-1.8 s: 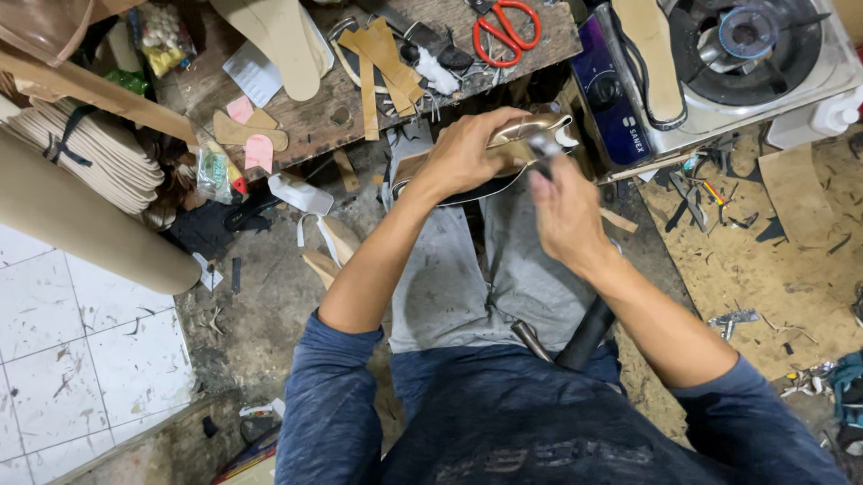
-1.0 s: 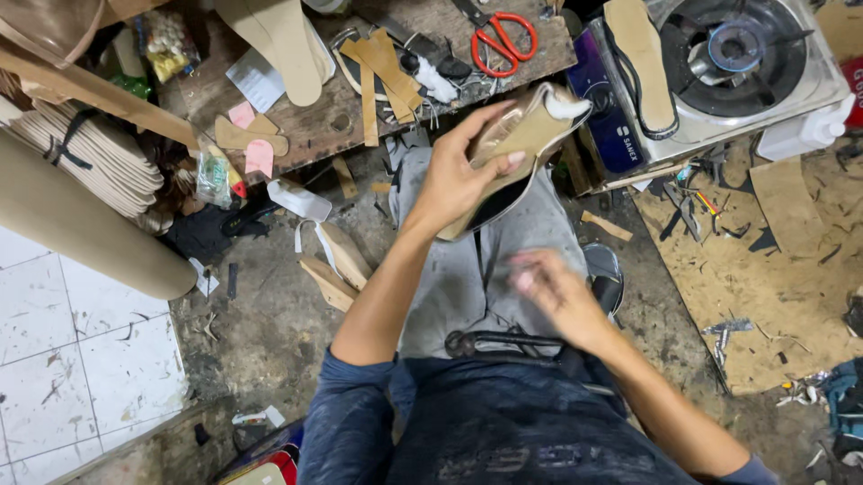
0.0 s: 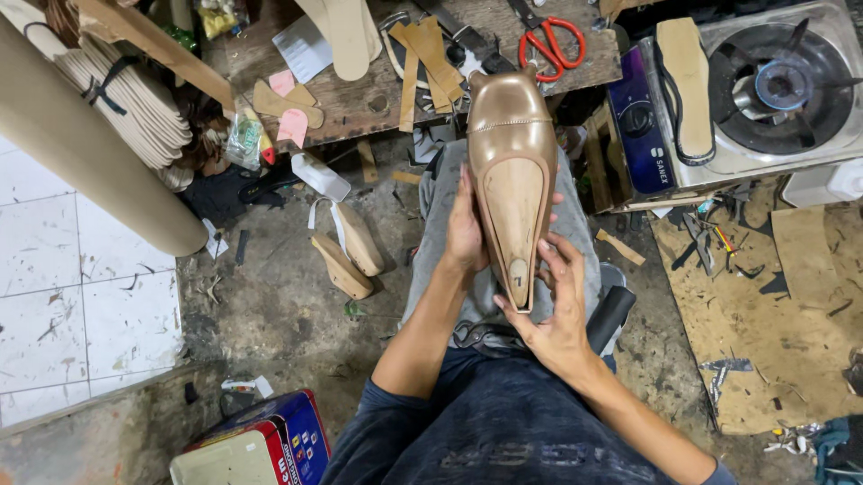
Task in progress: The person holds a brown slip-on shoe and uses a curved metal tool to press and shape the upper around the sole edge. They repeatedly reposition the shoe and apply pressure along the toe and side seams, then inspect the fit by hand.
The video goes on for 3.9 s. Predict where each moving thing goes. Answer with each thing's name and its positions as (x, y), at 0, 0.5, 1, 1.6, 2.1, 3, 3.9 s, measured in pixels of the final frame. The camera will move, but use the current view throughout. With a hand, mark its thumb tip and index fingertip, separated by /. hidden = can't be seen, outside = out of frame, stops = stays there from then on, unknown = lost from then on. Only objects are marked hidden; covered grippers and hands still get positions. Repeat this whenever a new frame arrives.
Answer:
brown slip-on shoe on a last: (514, 182) (521, 186) (516, 215) (500, 165) (540, 147) (535, 153) (553, 150)
black lasting pincers: (494, 337) (494, 337) (494, 337) (481, 334) (590, 221) (631, 110) (641, 166)
left hand: (459, 166)/(536, 162) (465, 174)/(532, 164) (444, 159)/(499, 133) (505, 150)/(490, 108) (559, 151)/(571, 90) (564, 145)/(577, 104) (572, 152)/(586, 107)
right hand: (496, 300)/(536, 239) (499, 294)/(551, 237) (557, 291)/(533, 242) (483, 341)/(487, 320) (578, 227)/(592, 218) (589, 139)/(611, 126) (636, 176)/(611, 183)

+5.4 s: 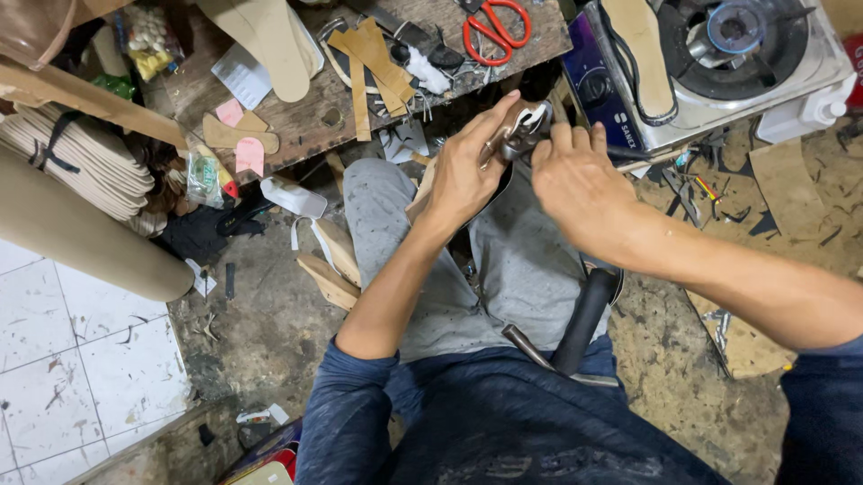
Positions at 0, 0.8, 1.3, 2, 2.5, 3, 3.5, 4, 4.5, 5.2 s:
brown slip-on shoe on a last: (492, 162) (493, 169) (499, 170) (492, 171) (495, 172) (496, 175) (499, 176) (494, 176) (486, 174) (491, 216)
black lasting pincers: (542, 137) (531, 143) (537, 136) (532, 148) (535, 148) (544, 144) (558, 139) (552, 147) (523, 343) (524, 323)
black-handled cobbler's hammer: (573, 339) (573, 339) (573, 339) (573, 339) (573, 339) (573, 339) (573, 339) (573, 339) (573, 339) (673, 292)
left hand: (500, 151)/(513, 89) (492, 137)/(501, 96) (499, 134)/(507, 98) (503, 124)/(515, 100) (507, 123)/(519, 103) (507, 130)/(520, 107) (512, 124)/(526, 101) (515, 132)/(526, 114) (488, 115)/(507, 87) (489, 171)/(499, 140)
right hand: (563, 180)/(558, 158) (551, 170)/(561, 148) (558, 170)/(567, 149) (555, 172)/(561, 157) (536, 171)/(558, 159) (537, 170)/(557, 157) (545, 163)/(558, 174) (539, 172)/(548, 162) (536, 342)/(532, 318) (665, 315)/(636, 285)

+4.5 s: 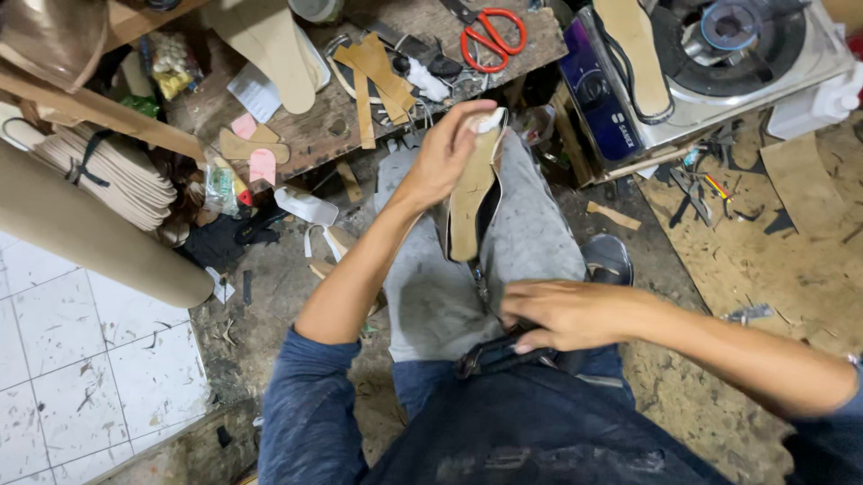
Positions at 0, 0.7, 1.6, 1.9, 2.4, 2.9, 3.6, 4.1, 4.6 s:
brown slip-on shoe on a last: (475, 186) (481, 226) (491, 236) (493, 229) (491, 228) stops
black lasting pincers: (506, 350) (461, 307) stops
black-handled cobbler's hammer: (569, 361) (663, 299) (524, 176) (602, 238) (516, 206) (562, 216) (558, 208) (516, 203) (530, 179)
left hand: (474, 130)/(491, 102) (477, 183)/(486, 152) (500, 191)/(496, 153) (434, 150)/(502, 150) (435, 140)/(503, 144) (435, 142)/(505, 145) (433, 137)/(502, 141) stops
right hand: (525, 350)/(522, 326) (655, 322)/(626, 293) (515, 205)/(521, 186) (532, 243)/(540, 217) (524, 233)/(540, 212) (527, 217)/(535, 207) (524, 223)/(538, 200) (524, 214)/(539, 193) (517, 194)/(517, 171)

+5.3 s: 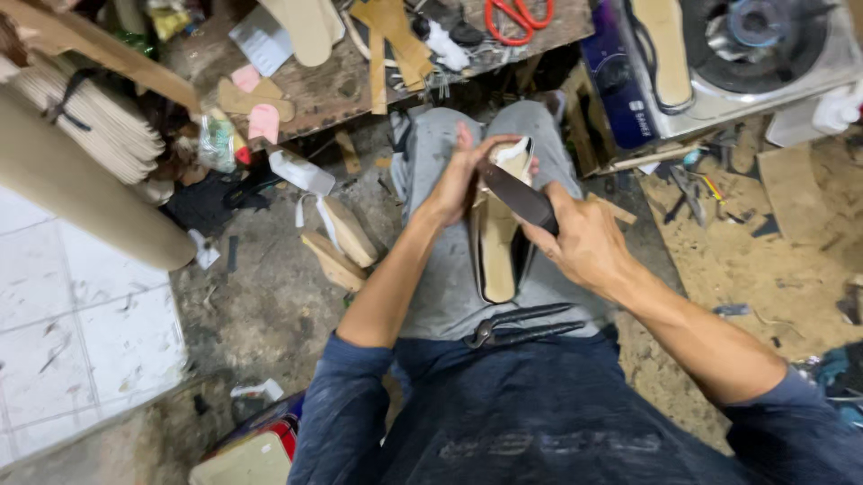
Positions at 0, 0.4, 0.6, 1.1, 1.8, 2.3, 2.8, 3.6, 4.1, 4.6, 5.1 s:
brown slip-on shoe on a last: (500, 222) (500, 218) (500, 217) (497, 189) (566, 181) (526, 185) (757, 72) outside (548, 183) (447, 114) (466, 105)
black lasting pincers: (522, 326) (522, 326) (522, 326) (522, 326) (522, 326) (522, 326) (522, 326) (522, 326) (522, 326) (489, 293) (491, 256)
black-handled cobbler's hammer: (526, 199) (548, 205) (519, 200) (574, 334) (605, 280) stops
left hand: (458, 124)/(524, 140) (453, 123)/(522, 137) (457, 127)/(518, 139) (502, 184)/(489, 150) (504, 155)/(497, 89) (485, 206)/(501, 141) (498, 183)/(500, 149) (486, 193)/(495, 180) (488, 128)/(505, 95) (451, 104)/(431, 64) (475, 97)/(452, 57)
right hand: (524, 227)/(544, 206) (524, 218)/(540, 199) (524, 228)/(540, 209) (589, 310)/(601, 302) (586, 264)/(541, 215) (511, 268)/(537, 235) (759, 107)/(787, 77) (829, 32)/outside (602, 182)/(551, 187) (499, 297)/(501, 283) (498, 279)/(491, 259)

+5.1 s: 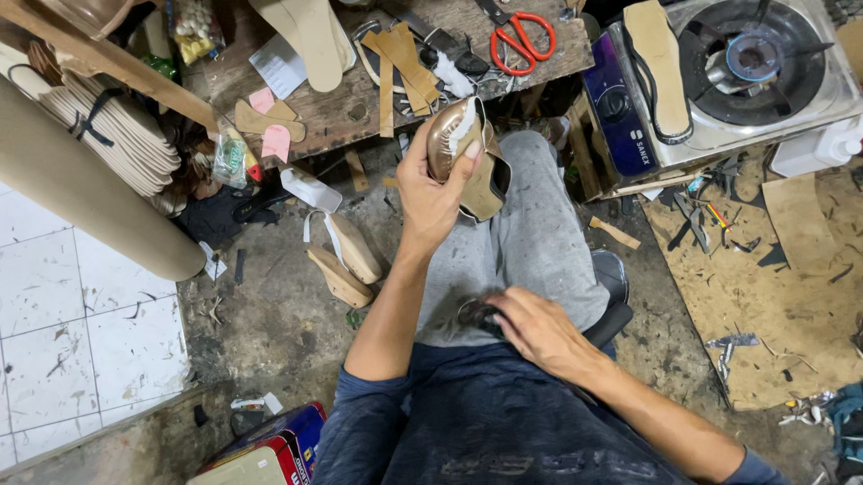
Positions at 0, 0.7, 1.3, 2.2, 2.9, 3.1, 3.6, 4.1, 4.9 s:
brown slip-on shoe on a last: (467, 156) (470, 166) (446, 159) (459, 154) (457, 141) (457, 142) (448, 137) (469, 139) (472, 147)
black lasting pincers: (485, 315) (532, 157) (489, 127) (526, 186) (496, 166) (513, 169) (484, 127) (505, 124) (496, 132)
left hand: (475, 149)/(454, 111) (449, 151)/(448, 105) (444, 147)/(428, 122) (475, 163)/(465, 116) (469, 150)/(464, 96) (468, 151)/(454, 98) (463, 147)/(440, 88) (485, 142)/(476, 93) (458, 111)/(474, 77)
right hand: (496, 324)/(490, 304) (501, 177)/(537, 171) (464, 149)/(492, 140) (520, 211)/(507, 212) (486, 169)/(473, 169) (498, 166)/(485, 179) (474, 159)/(491, 152) (519, 171)/(539, 149) (523, 170)/(524, 149)

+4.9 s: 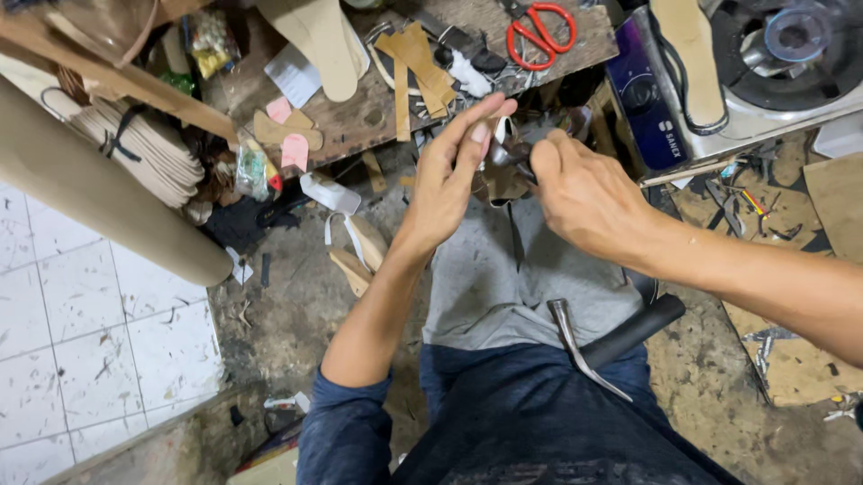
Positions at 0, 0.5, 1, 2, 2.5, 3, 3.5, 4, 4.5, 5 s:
brown slip-on shoe on a last: (496, 164) (509, 169) (512, 177) (494, 190) (502, 192) (495, 190) stops
black lasting pincers: (523, 158) (583, 126) (562, 132) (532, 186) (532, 187) (518, 189) (514, 197) (516, 205) (520, 206) (542, 175)
left hand: (482, 131)/(496, 94) (494, 154)/(481, 89) (495, 174)/(477, 100) (484, 183)/(449, 114) (486, 184)/(474, 104) (480, 184)/(472, 108) (484, 175)/(470, 106) (485, 178)/(474, 113) (483, 179)/(472, 117) (477, 192)/(471, 122)
right hand: (549, 185)/(550, 166) (534, 164)/(555, 134) (538, 162)/(560, 151) (558, 217)/(564, 190) (584, 210)/(568, 188) (558, 216)/(554, 201) (534, 215)/(536, 198) (515, 223)/(535, 202) (505, 227)/(518, 206) (506, 207)/(525, 183)

